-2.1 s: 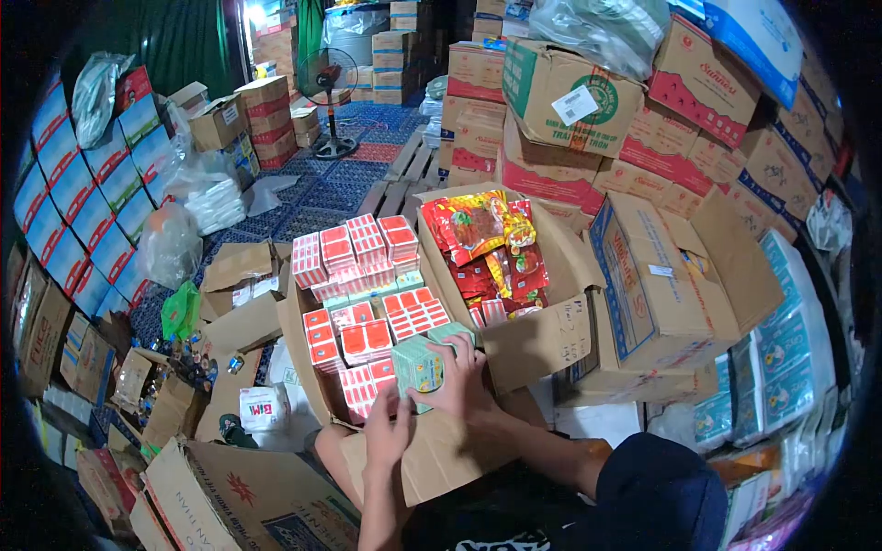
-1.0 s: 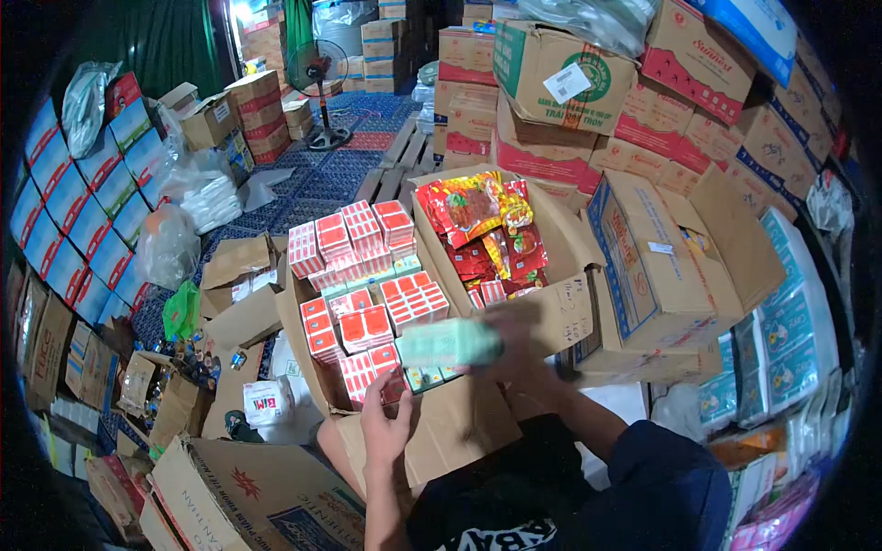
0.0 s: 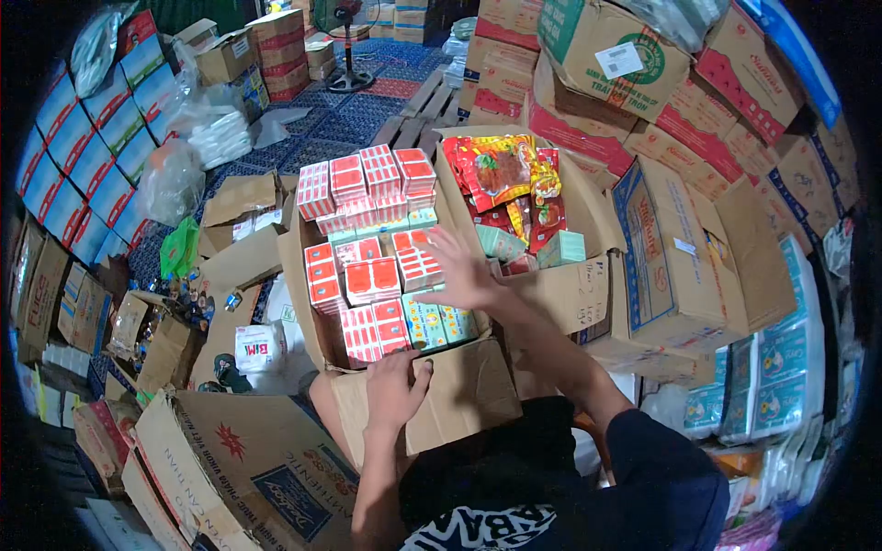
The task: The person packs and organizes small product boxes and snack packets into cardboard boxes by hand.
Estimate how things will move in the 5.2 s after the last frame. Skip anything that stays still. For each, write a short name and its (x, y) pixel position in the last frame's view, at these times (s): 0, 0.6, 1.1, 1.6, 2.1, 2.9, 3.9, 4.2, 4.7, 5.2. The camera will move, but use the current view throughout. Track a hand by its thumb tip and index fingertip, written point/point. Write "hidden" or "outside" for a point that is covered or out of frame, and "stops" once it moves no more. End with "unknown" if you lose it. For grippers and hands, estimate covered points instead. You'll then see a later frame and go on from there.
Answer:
red and white multipack: (372, 280) (378, 279) (521, 187) (539, 244) stops
red and white multipack bundle: (375, 331) (375, 331) (375, 331) (375, 331) (368, 336) (373, 343) (456, 236) (536, 202) (540, 209) (540, 209)
left hand: (430, 367)/(418, 355) (428, 368)/(415, 355) (432, 377)/(419, 360) (430, 378)/(417, 360) (428, 375)/(416, 357) (428, 384)/(426, 382) (424, 375)/(422, 370) stops
right hand: (421, 295)/(423, 239) (394, 299)/(396, 249) (520, 222)/(555, 182) (431, 273)/(432, 240) (362, 332)/(366, 300) (381, 364)/(372, 328) (488, 241)/(486, 223) (552, 190)/(565, 180) (422, 306)/(423, 275) (425, 316)/(428, 289)

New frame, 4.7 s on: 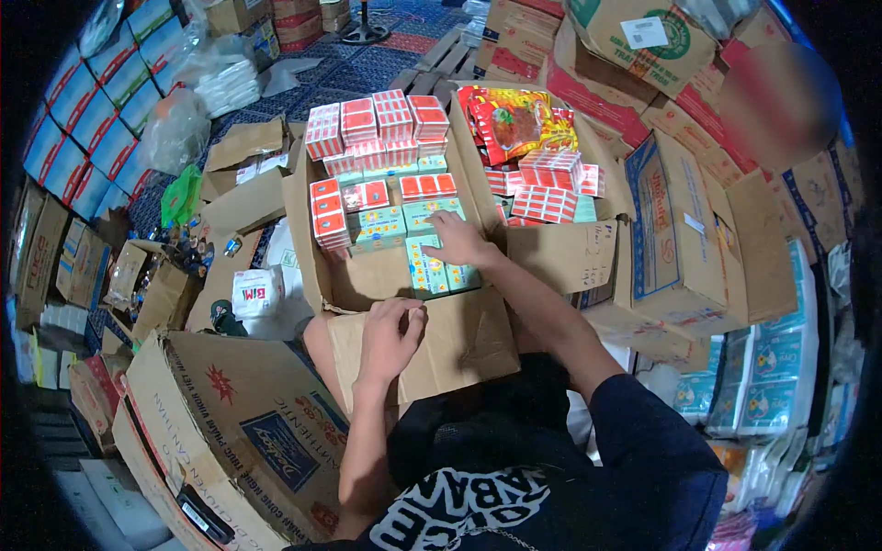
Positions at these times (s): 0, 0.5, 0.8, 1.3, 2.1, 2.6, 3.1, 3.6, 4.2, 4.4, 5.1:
mint green box with yellow print: (426, 266) (426, 266) (431, 268) (439, 275) (531, 216) (529, 241) (523, 260) (468, 323) (475, 333) (478, 339) (483, 336)
mint green box with yellow print: (460, 269) (458, 270) (459, 266) (494, 233) (546, 182) (542, 204) stops
left hand: (422, 311)/(419, 307) (422, 315)/(419, 309) (420, 314)/(418, 307) (423, 313)/(421, 306) (437, 316)/(431, 305) (463, 363)/(453, 337) (539, 293)/(506, 258) (465, 357)/(446, 323) (465, 371)/(450, 332) (475, 370)/(459, 333) (485, 364)/(469, 327)
right hand: (427, 250)/(429, 219) (428, 260)/(433, 233) (450, 286)/(446, 253) (451, 297)/(438, 252) (569, 192)/(596, 188) (562, 227)/(555, 226) (541, 256)/(540, 254) (488, 310)/(462, 296) (507, 294)/(450, 309) (502, 301)/(456, 315) (498, 305)/(461, 305)

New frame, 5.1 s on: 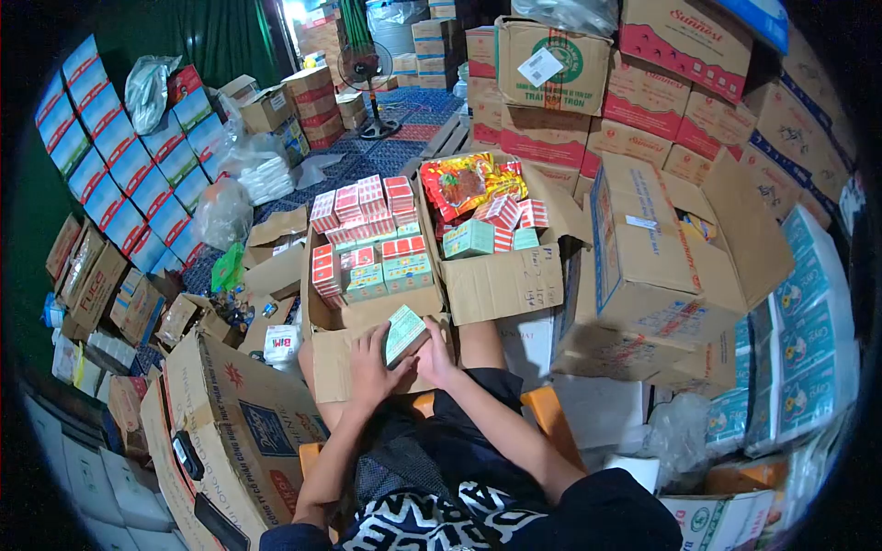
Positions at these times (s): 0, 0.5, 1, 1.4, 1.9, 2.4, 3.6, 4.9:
mint green box with yellow print: (407, 336) (406, 326) (399, 315) (395, 306) (395, 302) (397, 301) (414, 307) (417, 311)
left hand: (411, 360)/(388, 324) (409, 348)/(390, 314) (403, 326)/(379, 297) (400, 308)/(383, 292) (395, 298)/(387, 298) (397, 292)/(390, 298) (411, 294)/(407, 287) (416, 318)/(392, 301)

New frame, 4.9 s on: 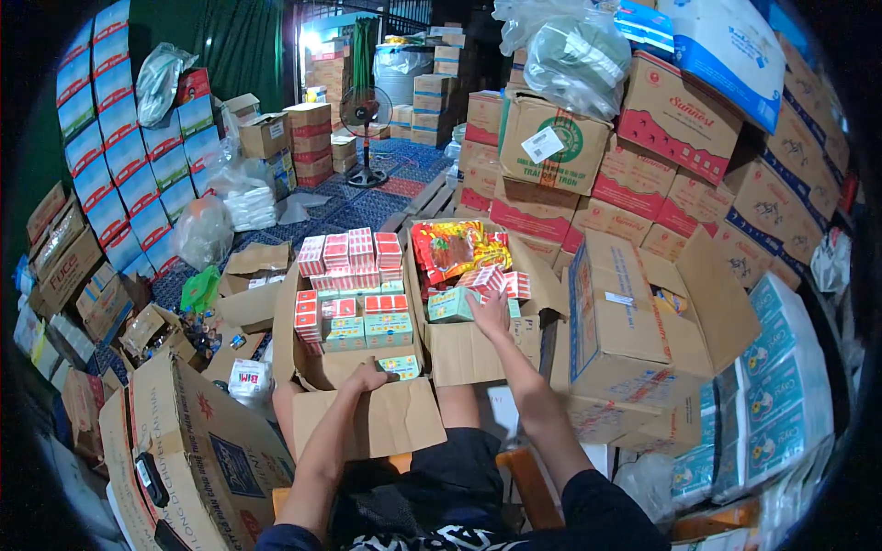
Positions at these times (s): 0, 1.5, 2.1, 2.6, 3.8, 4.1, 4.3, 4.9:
mint green box with yellow print: (452, 304) (452, 309) (454, 307) (448, 306) (447, 303) (450, 305) (451, 312) (449, 327)
left hand: (396, 375)/(371, 355) (395, 374)/(373, 358) (393, 375)/(372, 359) (393, 374)/(374, 359) (389, 369)/(374, 358) (391, 369)/(375, 358) (390, 368)/(374, 357) (448, 348)/(426, 328)
right hand: (467, 296)/(490, 287) (453, 319)/(483, 294) (452, 314)/(481, 293) (438, 316)/(466, 293) (441, 312)/(465, 291) (450, 316)/(473, 291) (449, 328)/(476, 301) (446, 360)/(477, 335)

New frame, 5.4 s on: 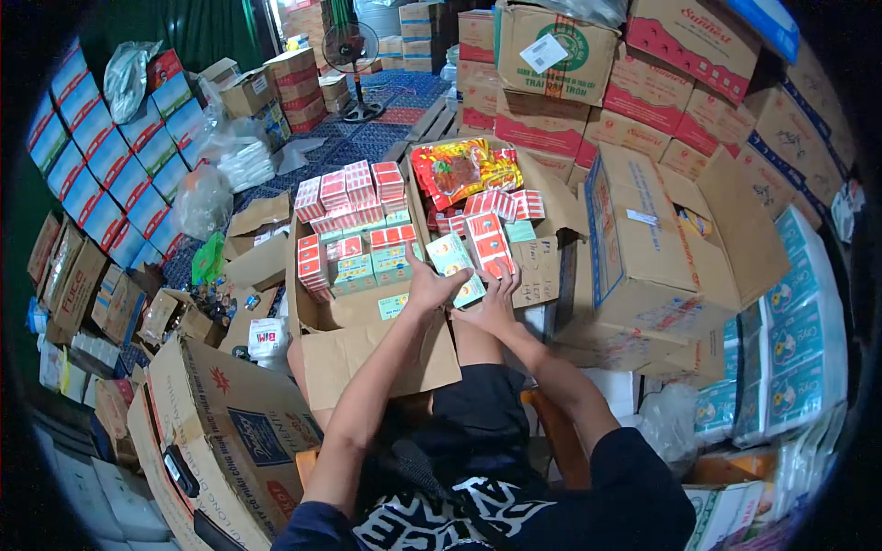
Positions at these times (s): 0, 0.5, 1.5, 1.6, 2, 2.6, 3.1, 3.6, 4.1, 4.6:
red and white multipack: (489, 245) (488, 246) (484, 245) (484, 245) (484, 247) (484, 244) (482, 243) (485, 237) (393, 281) (382, 309)
mint green box with yellow print: (455, 269) (436, 277) (356, 304) (355, 306) (356, 315) (362, 312) (366, 316) (362, 318) (348, 319) (348, 319)
left hand: (470, 271)/(415, 246) (448, 274)/(412, 257) (351, 317)/(351, 286) (350, 316)/(355, 289) (361, 319)/(366, 300) (378, 323)/(364, 300) (370, 319)/(361, 306) (371, 324)/(361, 313) (371, 342)/(351, 317) (371, 347)/(349, 315)
right hand: (455, 306)/(484, 268) (458, 310)/(467, 272) (459, 300)/(461, 277) (460, 300)/(462, 277) (460, 297)/(461, 278) (471, 283)/(466, 270) (484, 279)/(472, 265) (483, 275)/(475, 264) (411, 302)/(419, 272) (404, 317)/(417, 284)

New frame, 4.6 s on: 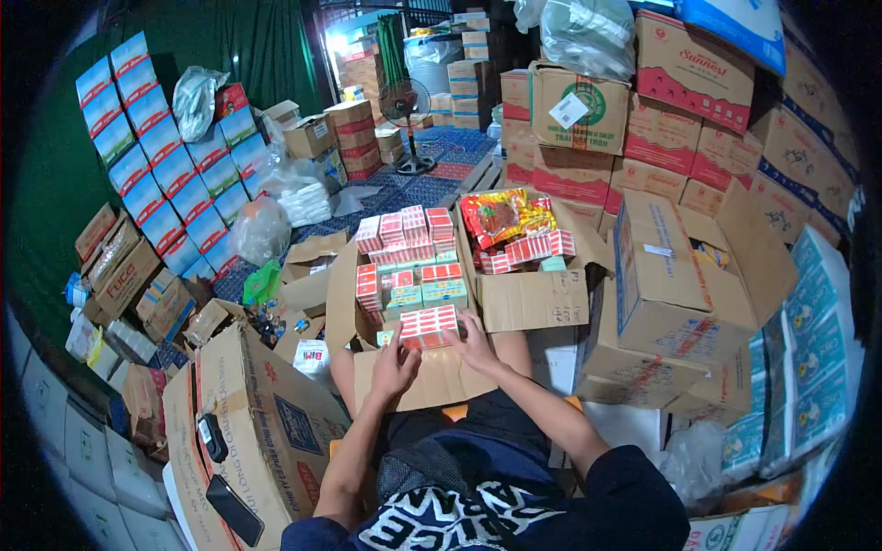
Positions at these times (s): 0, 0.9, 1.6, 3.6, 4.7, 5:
red and white multipack: (429, 326) (446, 324) (452, 319) stops
red and white multipack bundle: (528, 249) (528, 249) (526, 248) (530, 265) (400, 326) (399, 325)
left hand: (416, 353)/(400, 324) (431, 352)/(420, 337) (389, 359)/(372, 347) (366, 442)/(358, 463) (378, 345)/(364, 336) (384, 347)/(371, 337)
right hand: (448, 331)/(461, 306) (457, 344)/(457, 329) (524, 260)/(533, 248) (523, 256)/(551, 243) (409, 341)/(421, 308) (412, 341)/(419, 307)

